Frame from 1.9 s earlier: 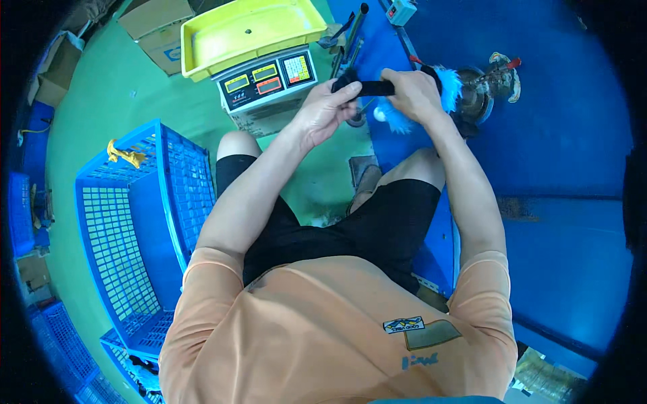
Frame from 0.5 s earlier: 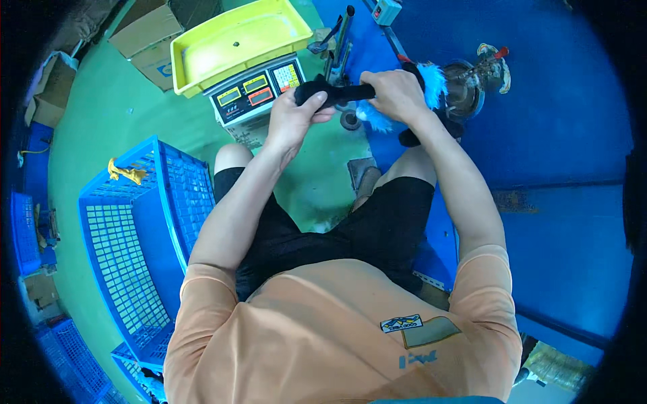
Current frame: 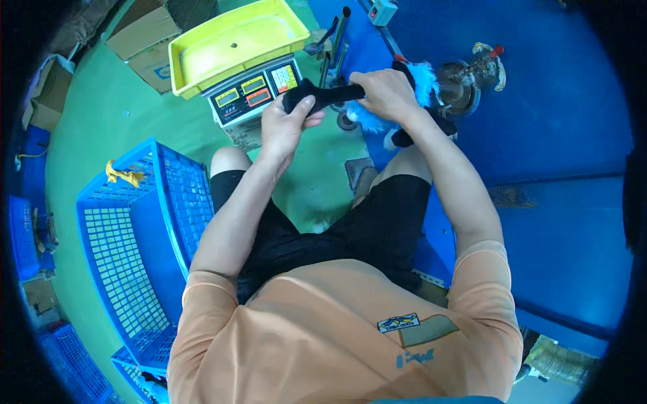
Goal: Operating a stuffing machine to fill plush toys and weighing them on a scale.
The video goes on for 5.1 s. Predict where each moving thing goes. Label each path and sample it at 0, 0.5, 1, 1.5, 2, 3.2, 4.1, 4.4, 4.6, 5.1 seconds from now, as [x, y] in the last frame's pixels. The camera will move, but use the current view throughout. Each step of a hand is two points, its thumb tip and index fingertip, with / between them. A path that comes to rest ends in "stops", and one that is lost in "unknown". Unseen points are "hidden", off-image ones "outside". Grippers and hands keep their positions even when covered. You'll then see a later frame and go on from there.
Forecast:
blue furry plush toy with black limbs: [394, 97] [376, 101] [348, 102] [359, 105] [381, 104] [365, 104] [367, 93] [362, 91] [363, 92] [359, 96]
left hand: [312, 100]/[309, 97] [280, 121]/[282, 118] [258, 103]/[279, 98] [330, 114]/[326, 101] [349, 125]/[343, 123] [274, 115]/[280, 109] [337, 85]/[329, 74] [327, 81]/[319, 70] [331, 96]/[326, 82] [312, 99]/[318, 101]
right hand: [364, 94]/[364, 82] [340, 98]/[341, 86] [312, 128]/[303, 113] [354, 94]/[357, 85] [364, 97]/[361, 78] [334, 99]/[344, 87] [353, 96]/[353, 78] [356, 85]/[356, 72] [358, 87]/[357, 78] [351, 88]/[356, 79]

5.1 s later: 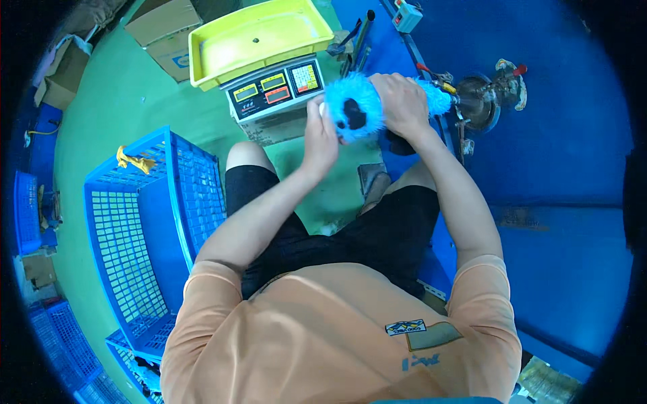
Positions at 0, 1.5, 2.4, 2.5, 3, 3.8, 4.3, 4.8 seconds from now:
blue furry plush toy with black limbs: [378, 104] [391, 95] [351, 95] [342, 100] [387, 98] [394, 102] [381, 101] [363, 104]
left hand: [331, 104]/[337, 106] [373, 87]/[355, 67] [313, 87]/[295, 71] [296, 94]/[280, 82] [355, 102]/[336, 79] [361, 117]/[342, 93] [354, 108]/[336, 85] [333, 123]/[310, 102]
right hand: [371, 94]/[376, 85] [393, 93]/[405, 86] [357, 69]/[366, 77] [341, 71]/[352, 77] [396, 69]/[403, 77] [401, 69]/[407, 79] [399, 67]/[408, 78] [371, 64]/[381, 74]

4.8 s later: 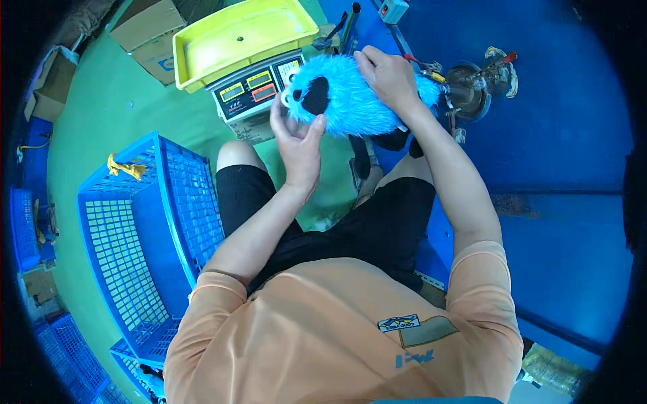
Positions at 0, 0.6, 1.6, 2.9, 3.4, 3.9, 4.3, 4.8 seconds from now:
blue furry plush toy with black limbs: [352, 97] [333, 98] [315, 91] [291, 87] [168, 21] [223, 43] stops
left hand: [323, 118]/[298, 97] [339, 108]/[326, 97] [331, 113]/[318, 102] [292, 101]/[281, 91] [180, 30]/[192, 33] [244, 113]/[251, 116] [199, 101]/[198, 98] [232, 58]/[224, 70]
right hand: [359, 57]/[369, 66] [356, 68]/[369, 73] [352, 62]/[361, 69] [335, 58]/[341, 63] [358, 57]/[367, 67] [358, 58]/[369, 69] [361, 58]/[372, 68] [365, 57]/[375, 69]

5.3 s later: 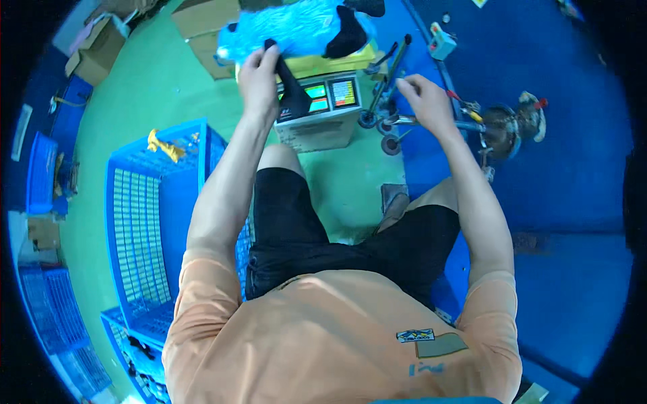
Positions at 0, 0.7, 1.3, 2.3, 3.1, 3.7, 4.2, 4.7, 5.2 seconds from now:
blue furry plush toy with black limbs: [295, 30] [293, 128] [294, 133] [398, 121] [315, 108] [120, 245] [152, 360] stops
blue furry plush toy with black limbs: hidden hidden hidden hidden hidden [204, 309] [204, 309] [226, 290] [213, 283]
left hand: [270, 52]/[275, 55] [259, 140]/[284, 157] [269, 149]/[295, 170] [418, 144]/[413, 142] [316, 127]/[317, 145] [116, 267]/[129, 261] [147, 320]/[149, 319] [236, 287]/[236, 290] [211, 265]/[217, 267]
right hand: [398, 81]/[402, 88] [360, 131]/[367, 134] [343, 140]/[349, 126] [442, 92]/[446, 102] [398, 119]/[394, 103] [428, 176]/[439, 170] [389, 180]/[400, 171] [440, 190]/[452, 181] [443, 183]/[457, 177]

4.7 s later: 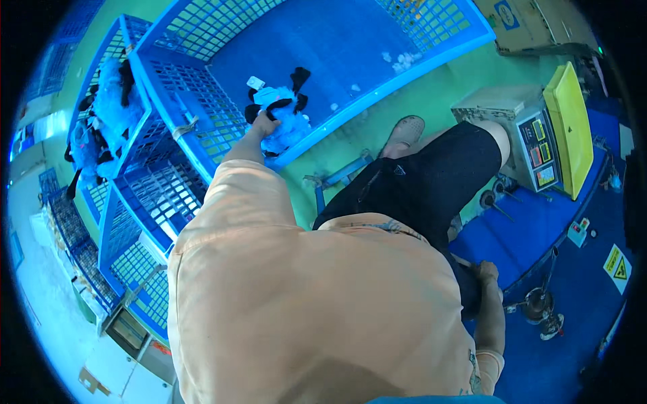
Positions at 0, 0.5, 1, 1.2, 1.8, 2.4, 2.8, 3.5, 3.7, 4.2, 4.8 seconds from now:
blue furry plush toy with black limbs: [281, 116] [296, 105] [564, 105] [579, 169] [536, 210] [536, 220] [540, 210] [536, 232] [534, 244] [533, 267] [533, 268]
left hand: [278, 118]/[272, 119] [295, 81]/[295, 88] outside/[537, 25] [599, 103]/[608, 132] [556, 191]/[548, 196] [565, 221]/[562, 214] [542, 230]/[546, 218] [544, 225]/[546, 226] [543, 220]/[544, 220] [547, 227]/[556, 219] [539, 234]/[541, 226]
right hand: [474, 265]/[482, 270] [479, 265]/[485, 272] [489, 202]/[486, 197] [519, 189]/[520, 173] [543, 259]/[551, 253] [551, 237]/[551, 240] [567, 249]/[558, 250] [563, 256]/[556, 261] [556, 265]/[550, 270] [538, 247]/[551, 242] [539, 253]/[546, 248]

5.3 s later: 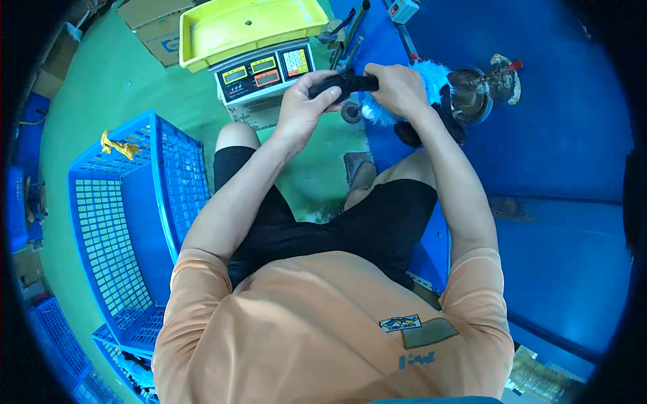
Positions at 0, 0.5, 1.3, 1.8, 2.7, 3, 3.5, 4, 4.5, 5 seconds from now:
blue furry plush toy with black limbs: [414, 93] [413, 88] [414, 86] [411, 88] [424, 91] [410, 87] [419, 89] [417, 90] [425, 90] [428, 92]
left hand: [337, 92]/[334, 78] [322, 96]/[321, 86] [318, 97]/[320, 93] [324, 101]/[326, 99] [350, 83]/[349, 80] [335, 88]/[336, 85] [333, 84]/[333, 81] [330, 96]/[330, 93] [341, 74]/[342, 74] [354, 73]/[352, 76]
right hand: [377, 89]/[375, 77] [334, 90]/[337, 80] [338, 89]/[336, 83] [336, 90]/[338, 81] [392, 85]/[391, 77] [382, 83]/[381, 74] [383, 85]/[383, 75] [374, 86]/[379, 76] [348, 66]/[356, 68] [359, 50]/[365, 58]

